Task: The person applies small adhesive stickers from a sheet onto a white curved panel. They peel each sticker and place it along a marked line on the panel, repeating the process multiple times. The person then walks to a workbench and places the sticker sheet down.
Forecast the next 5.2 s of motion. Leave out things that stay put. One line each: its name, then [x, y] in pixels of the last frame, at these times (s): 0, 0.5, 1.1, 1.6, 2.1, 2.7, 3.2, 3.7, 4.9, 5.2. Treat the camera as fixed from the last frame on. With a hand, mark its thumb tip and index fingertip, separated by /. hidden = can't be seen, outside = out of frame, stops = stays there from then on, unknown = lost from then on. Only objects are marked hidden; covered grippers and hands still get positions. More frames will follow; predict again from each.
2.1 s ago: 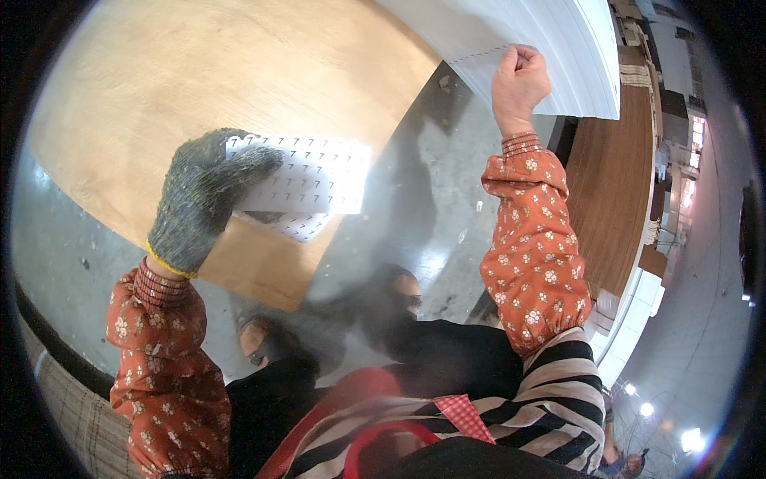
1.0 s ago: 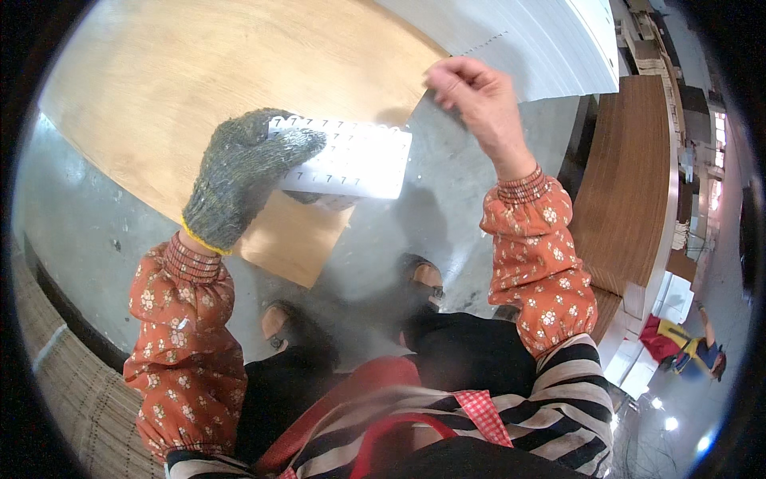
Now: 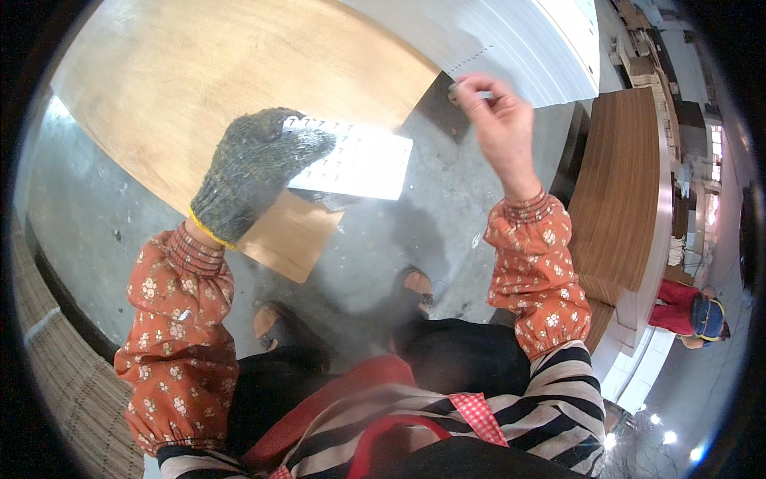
white sheet of number stickers: [352, 160] [340, 174] [340, 181] [345, 187] [356, 191] [360, 172] [355, 172] [354, 183] [359, 192] [352, 195]
left hand: [294, 165]/[323, 139] [285, 180]/[314, 157] [290, 191]/[315, 166] [289, 189]/[321, 170] [302, 194]/[334, 171] [309, 178]/[335, 154] [302, 178]/[328, 155] [307, 193]/[336, 164] [312, 196]/[341, 176] [302, 196]/[336, 179]
right hand: [462, 91]/[461, 88] [514, 62]/[520, 61] [518, 60]/[520, 60] [519, 61]/[523, 62] [531, 62]/[542, 63] [407, 149]/[405, 145] [491, 73]/[495, 70] [518, 61]/[523, 59] [523, 61]/[527, 60] [525, 57]/[534, 57]

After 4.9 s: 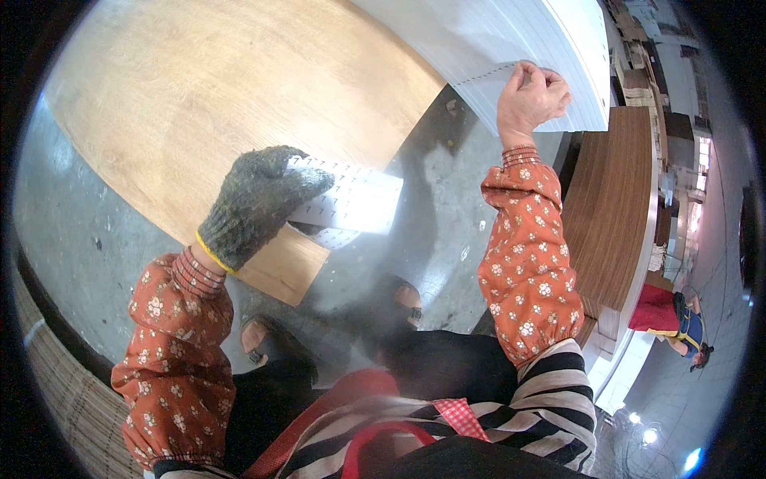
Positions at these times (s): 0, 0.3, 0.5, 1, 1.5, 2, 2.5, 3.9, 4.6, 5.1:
white sheet of number stickers: [343, 195] [337, 197] [335, 192] [350, 178] [347, 177] [337, 188] [337, 192] [356, 174] [361, 173] [345, 182]
left hand: [297, 197]/[327, 179] [287, 198]/[321, 181] [276, 194]/[308, 175] [299, 180]/[327, 160] [297, 179]/[319, 162] [287, 192]/[313, 174] [293, 189]/[318, 176] [310, 182]/[344, 156] [317, 182]/[342, 160] [300, 183]/[321, 167]
right hand: [516, 68]/[520, 67] [518, 64]/[527, 65] [524, 71]/[532, 69] [385, 152]/[384, 149] [443, 101]/[448, 99] [517, 67]/[521, 65] [519, 66]/[522, 63] [384, 141]/[381, 141] [428, 108]/[430, 104] [516, 69]/[518, 67]

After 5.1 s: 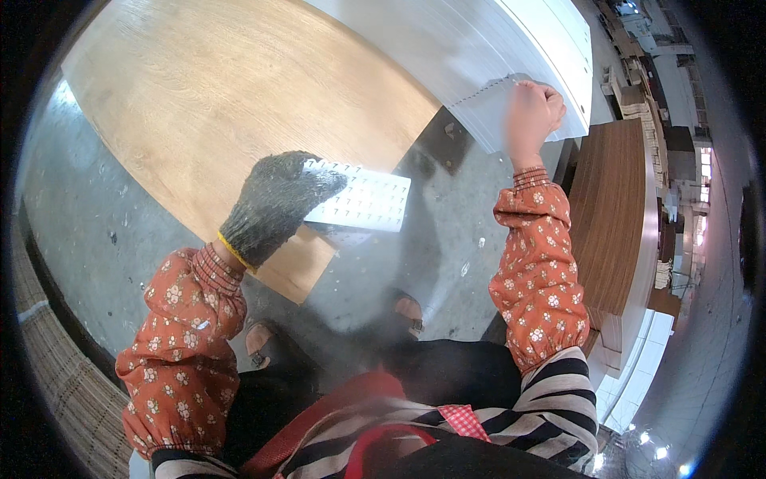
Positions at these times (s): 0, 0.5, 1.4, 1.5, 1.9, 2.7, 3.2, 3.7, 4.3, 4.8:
white sheet of number stickers: [357, 196] [354, 201] [359, 201] [358, 199] [371, 196] [360, 198] [355, 201] [357, 202] [358, 204] [377, 196]
left hand: [313, 195]/[335, 181] [315, 199]/[330, 185] [317, 209]/[336, 186] [315, 203]/[337, 183] [330, 197]/[360, 177] [312, 203]/[339, 183] [312, 202]/[336, 185] [315, 202]/[338, 188] [313, 204]/[337, 187] [333, 202]/[360, 180]
right hand: [518, 90]/[520, 87] [518, 87]/[522, 83] [532, 88]/[542, 89] [531, 92]/[539, 93] [392, 164]/[389, 162] [517, 97]/[521, 97] [522, 89]/[524, 85] [527, 85]/[531, 84] [533, 85]/[545, 92] [419, 149]/[418, 143]

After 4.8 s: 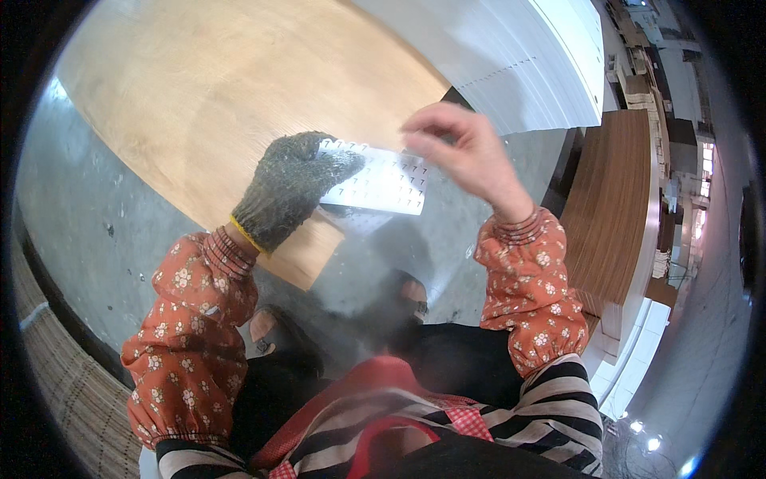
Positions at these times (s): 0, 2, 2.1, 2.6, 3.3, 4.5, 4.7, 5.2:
left hand: [330, 185]/[357, 162] [324, 186]/[350, 168] [324, 188]/[350, 170] [324, 187]/[349, 168] [326, 184]/[351, 166] [347, 190]/[370, 160] [343, 190]/[364, 167] [336, 190]/[351, 174]
right hand: [417, 131]/[415, 126] [541, 66]/[544, 65] [541, 67]/[544, 65] [542, 66]/[545, 65] [510, 72]/[523, 72] [389, 144]/[387, 135] [447, 102]/[447, 99] [543, 62]/[549, 62]

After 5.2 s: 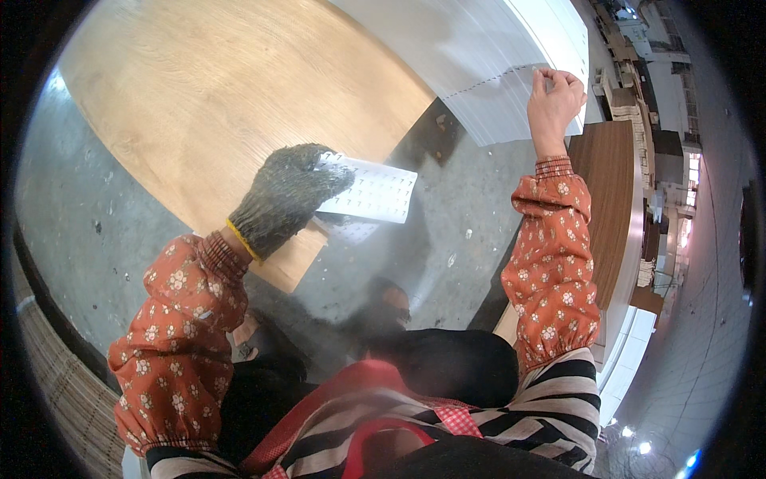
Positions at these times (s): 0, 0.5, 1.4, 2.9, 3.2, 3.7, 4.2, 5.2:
left hand: [330, 195]/[346, 179] [326, 194]/[345, 180] [334, 192]/[347, 180] [340, 198]/[354, 182] [332, 216]/[354, 183] [333, 197]/[349, 187] stops
right hand: [534, 74]/[540, 74] [535, 73]/[539, 72] [542, 75]/[554, 82] [542, 91]/[544, 90] [540, 72]/[546, 71] stops

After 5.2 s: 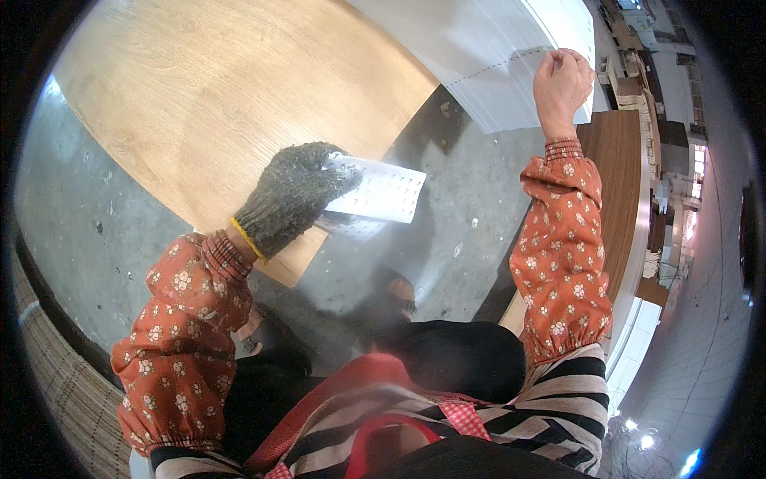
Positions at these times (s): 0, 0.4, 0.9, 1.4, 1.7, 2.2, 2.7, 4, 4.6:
left hand: [339, 188]/[355, 179] [337, 190]/[353, 179] [345, 195]/[348, 180] [337, 202]/[355, 179] [337, 207]/[353, 176] [353, 184]/[361, 171] [345, 185]/[351, 170] [351, 193]/[351, 183] [352, 193]/[349, 182]
right hand: [547, 56]/[550, 56] [543, 54]/[548, 54] [547, 55]/[552, 56] [544, 53]/[558, 52] [523, 63]/[536, 62] [375, 148]/[374, 142] [364, 156]/[366, 151] [554, 53]/[559, 55] [556, 53]/[562, 55]

